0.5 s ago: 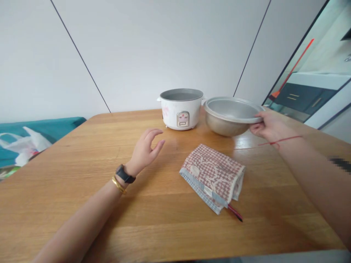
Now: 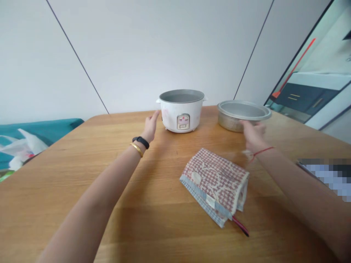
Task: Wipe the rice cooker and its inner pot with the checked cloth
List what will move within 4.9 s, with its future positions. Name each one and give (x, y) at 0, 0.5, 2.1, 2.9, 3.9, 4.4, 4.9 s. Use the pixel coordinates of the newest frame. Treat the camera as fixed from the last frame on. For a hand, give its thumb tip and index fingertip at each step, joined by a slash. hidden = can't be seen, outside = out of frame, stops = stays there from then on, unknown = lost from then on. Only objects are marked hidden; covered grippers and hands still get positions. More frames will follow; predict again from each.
white rice cooker: (182, 110) (176, 111) (174, 136) (172, 129) (166, 138) (166, 140) (174, 142)
red checked cloth: (216, 184) (211, 173) (206, 116) (169, 157) (193, 144) (175, 171) (199, 158)
right hand: (239, 123)/(244, 122) (206, 175)/(197, 158) (190, 130)/(197, 136) (160, 166)/(160, 159) (197, 158)/(189, 150) (175, 179)/(173, 174) (190, 176)/(194, 170)

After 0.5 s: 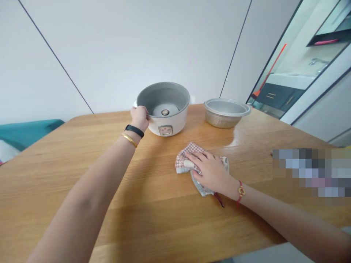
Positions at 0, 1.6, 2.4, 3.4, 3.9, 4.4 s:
white rice cooker: (163, 110) (160, 134) (158, 126) (151, 135) (152, 137) (160, 140)
red checked cloth: (199, 168) (190, 113) (156, 155) (180, 141) (163, 168) (185, 154)
left hand: (145, 108)/(140, 104) (138, 118)/(117, 98) (133, 142)/(143, 151) (127, 153)/(132, 159) (132, 163)/(127, 156) (129, 145)/(128, 127)
right hand: (194, 170)/(186, 154) (176, 127)/(183, 133) (147, 164)/(148, 157) (185, 154)/(177, 147) (163, 176)/(161, 172) (178, 171)/(181, 166)

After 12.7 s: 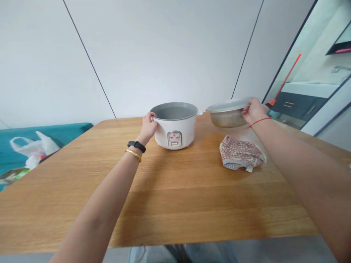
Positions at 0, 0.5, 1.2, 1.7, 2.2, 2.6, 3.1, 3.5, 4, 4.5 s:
metal inner pot: hidden (172, 98) (172, 111) (212, 104) (240, 99) (242, 98) (245, 98) stops
white rice cooker: (174, 126) (173, 131) (174, 128) (210, 118) (238, 112) (241, 111) stops
red checked cloth: (241, 153) (241, 153) (241, 153) (241, 153) (241, 153) (241, 153) (241, 153) (235, 140) (249, 141) (259, 142)
left hand: (155, 126)/(156, 118) (149, 109)/(147, 105) (155, 123)/(156, 122) (140, 156)/(137, 155) (139, 163)/(139, 159) (140, 163)/(138, 159) (140, 162)/(140, 158) (141, 162)/(140, 157) (144, 155)/(141, 156) (145, 154)/(141, 155)

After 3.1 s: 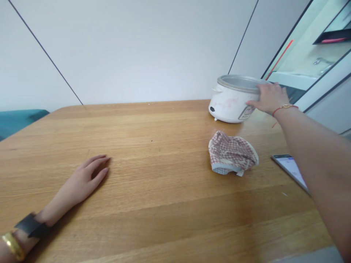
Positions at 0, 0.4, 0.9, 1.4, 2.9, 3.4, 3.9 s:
red checked cloth: (232, 153) (232, 152) (243, 145) (254, 139) hidden hidden hidden
left hand: (107, 169)/(110, 161) (108, 168)/(110, 159) (113, 158)/(112, 158) (115, 157)/(111, 157) (102, 151)/(104, 148) (87, 49)/(105, 48) (92, 134)/(98, 135)
right hand: (245, 98)/(259, 86) (211, 165)/(210, 152) unknown

